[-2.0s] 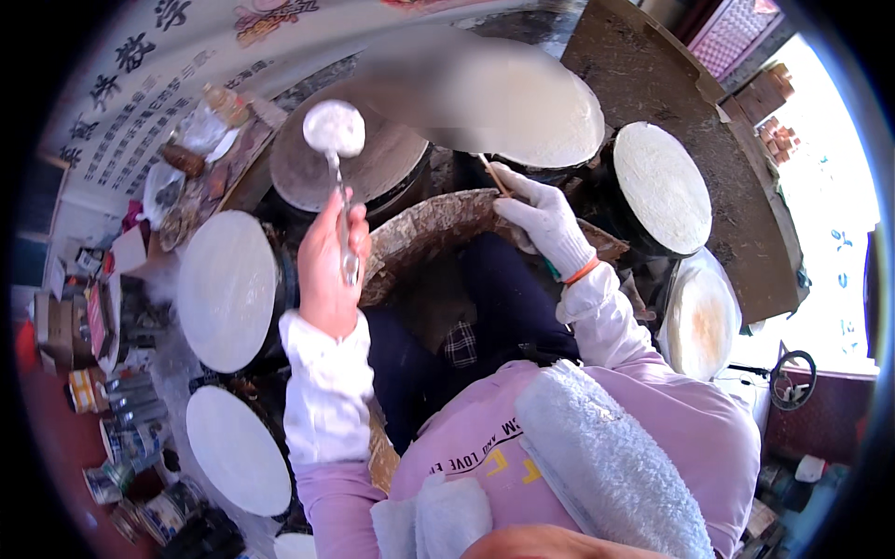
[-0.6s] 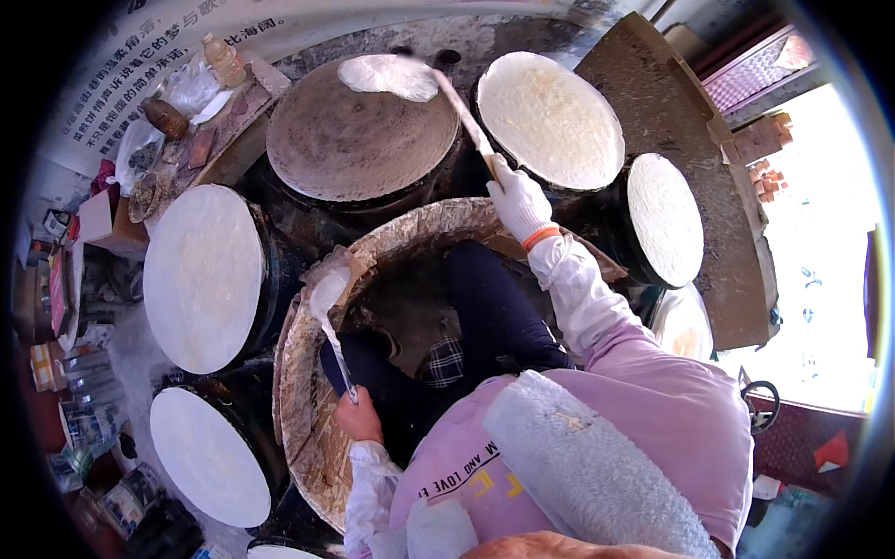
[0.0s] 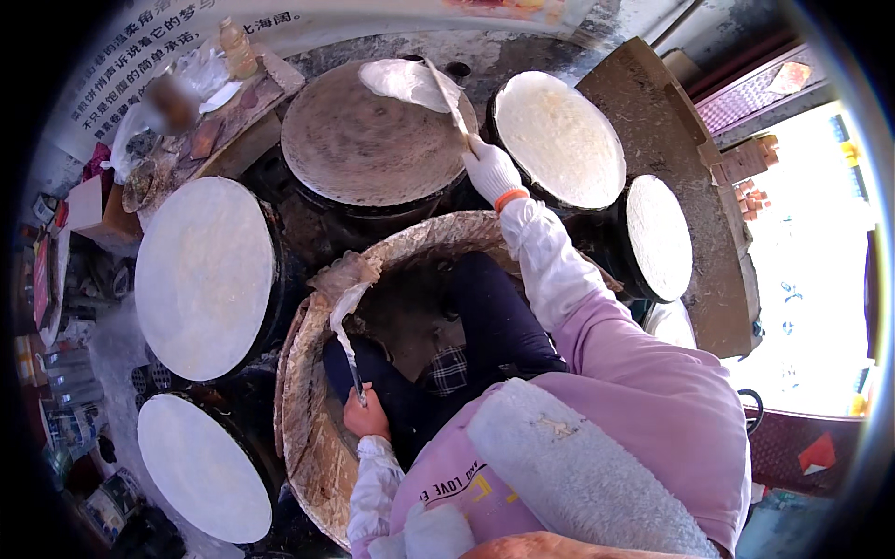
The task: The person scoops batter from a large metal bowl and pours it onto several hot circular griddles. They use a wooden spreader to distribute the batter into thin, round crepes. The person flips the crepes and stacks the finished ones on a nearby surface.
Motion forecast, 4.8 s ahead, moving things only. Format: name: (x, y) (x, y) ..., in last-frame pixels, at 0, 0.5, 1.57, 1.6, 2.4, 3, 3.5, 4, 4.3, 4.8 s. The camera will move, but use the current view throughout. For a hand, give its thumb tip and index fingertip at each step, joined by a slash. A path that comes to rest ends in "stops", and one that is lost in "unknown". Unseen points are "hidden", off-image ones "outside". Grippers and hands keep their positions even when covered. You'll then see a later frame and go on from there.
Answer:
metal ladle: (343, 337) (341, 336) (335, 347) (336, 346) (335, 350) (313, 370) (313, 370) (323, 348) (329, 331) (346, 317)
wooden spreader with green handle: (459, 120) (444, 103) (386, 97) (382, 95) (422, 184) (297, 197) (396, 224) (456, 204) (456, 219) (494, 184)
left hand: (366, 392)/(368, 386) (366, 389)/(368, 385) (365, 397)/(366, 395) (365, 396)/(367, 394) (365, 400)/(367, 396) (352, 407)/(356, 404) (352, 411)/(356, 406) (360, 395)/(362, 391) (365, 383)/(365, 382) (374, 370)/(373, 370)
right hand: (465, 152)/(466, 140) (452, 132)/(450, 116) (417, 124)/(404, 109) (409, 113)/(398, 98) (458, 215)/(443, 203) (308, 233)/(305, 215) (394, 245)/(389, 253) (465, 226)/(451, 216) (478, 256)/(471, 229) (511, 208)/(496, 191)

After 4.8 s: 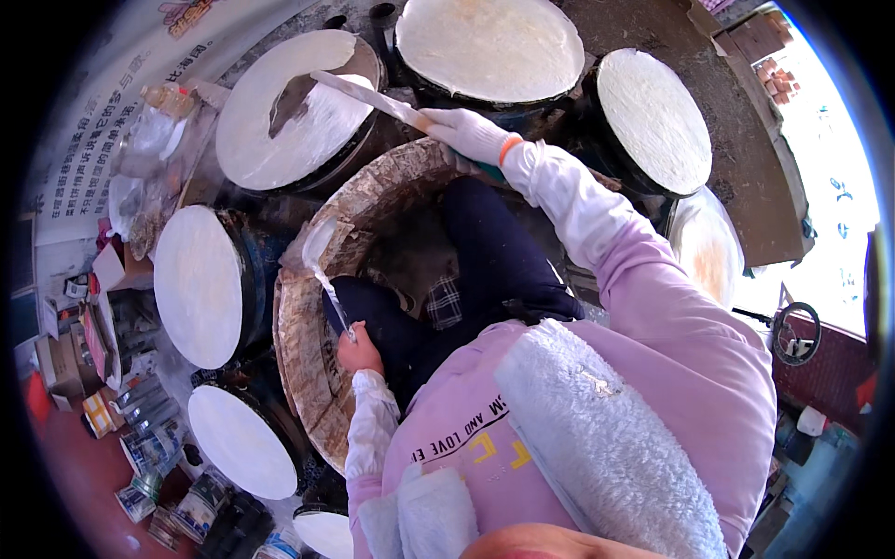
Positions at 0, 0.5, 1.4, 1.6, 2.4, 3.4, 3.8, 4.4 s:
metal ladle: (323, 279) (325, 275) (323, 279) (318, 280) (251, 256) (223, 186) (218, 219) (407, 182)
wooden spreader with green handle: (406, 113) (382, 82) (397, 83) (353, 105) (340, 136) (321, 120) (349, 226) (404, 266)
left hand: (358, 323)/(361, 322) (359, 322)/(361, 323) (358, 323)/(360, 326) (355, 325)/(359, 324) (266, 317)/(280, 296) (223, 219)/(240, 199) (222, 268)/(238, 241) (407, 254)/(415, 233)
right hand: (429, 131)/(414, 118) (413, 102)/(406, 89) (419, 116)/(417, 94) (369, 134)/(365, 114) (365, 166)/(355, 144) (338, 142)/(336, 125) (400, 247)/(381, 222) (449, 250)/(441, 282)

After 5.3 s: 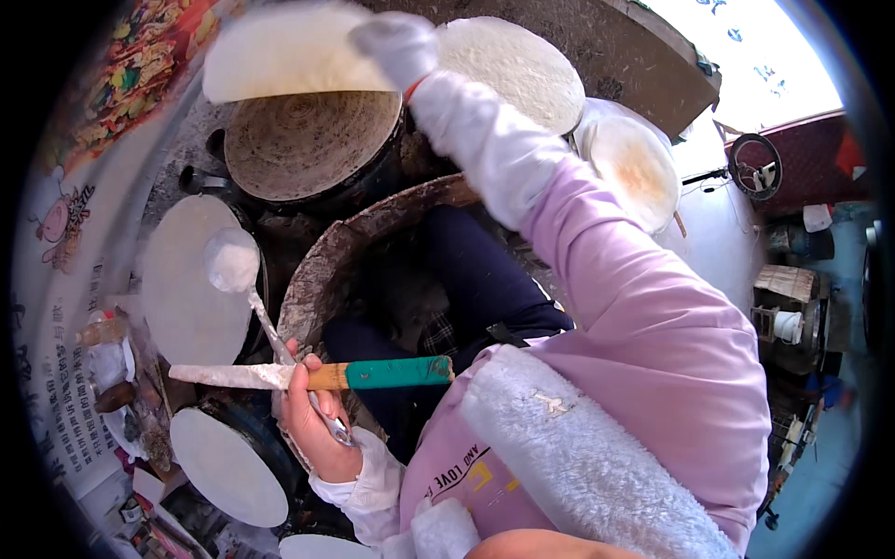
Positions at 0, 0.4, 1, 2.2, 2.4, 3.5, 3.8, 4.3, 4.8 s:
metal ladle: (257, 306) (307, 264) (354, 245) outside (563, 553) (564, 518) (631, 534) (614, 492) (602, 476)
wooden spreader with green handle: (308, 376) (350, 348) (386, 335) outside outside (559, 527) (579, 544) (573, 534) (573, 526)
thin round cooked crepe: (301, 53) (602, 85) (624, 171) hidden hidden hidden hidden hidden hidden
left hand: (292, 372)/(292, 344) (328, 339)/(327, 311) (369, 318)/(360, 291) outside/(487, 553) (566, 544)/(556, 536) (563, 512)/(560, 510) (646, 517)/(636, 516) (632, 475)/(632, 474) (615, 466)/(615, 460)
right hand: (365, 53)/(368, 51) (688, 126)/(683, 125) (649, 213)/(654, 216) (504, 530)/outside (516, 537)/(512, 541) (559, 520)/(556, 516) (566, 541)/(568, 540) (555, 540)/(563, 534) (564, 529)/(563, 522)

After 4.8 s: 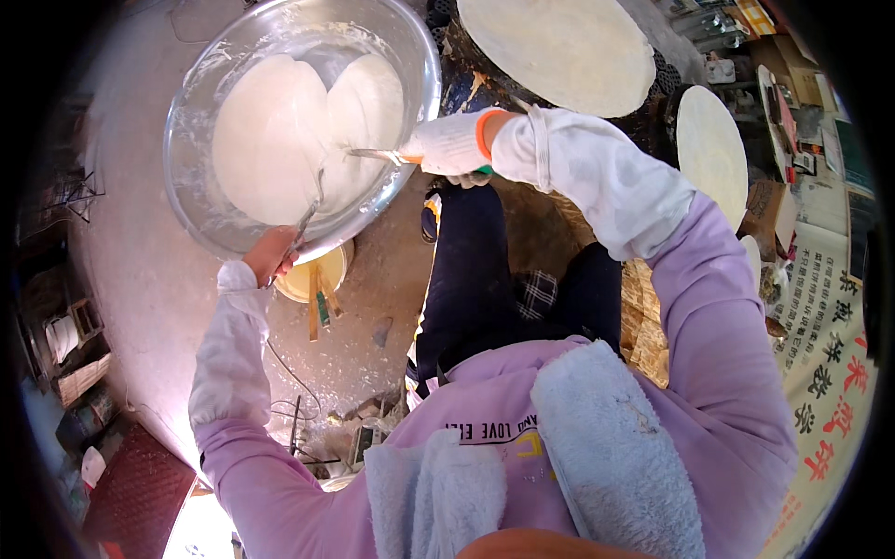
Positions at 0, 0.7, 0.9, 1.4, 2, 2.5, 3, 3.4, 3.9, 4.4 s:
metal ladle: (313, 204) (309, 163) (204, 93) (264, 206) (743, 269) (704, 471) (612, 522) (648, 525) (643, 485) (623, 392)
wooden spreader with green handle: (396, 157) (388, 247) (361, 253) (426, 180) (721, 354) (616, 499) (589, 527) (588, 510) (601, 508) (579, 509)
left hand: (298, 233)/(301, 243) (385, 217)/(402, 210) (299, 191)/(314, 162) (241, 268)/(272, 242) (707, 300)/(705, 286) (712, 458)/(700, 460) (608, 516)/(604, 511) (641, 504)/(650, 507) (632, 473)/(639, 463) (613, 376)/(607, 369)
right hand: (426, 166)/(417, 167) (382, 280)/(369, 275) (395, 323)/(348, 192) (492, 220)/(455, 199) (681, 385)/(705, 361) (607, 500)/(607, 495) (592, 526)/(585, 526) (590, 504)/(584, 506) (603, 503)/(602, 505) (580, 499)/(574, 503)

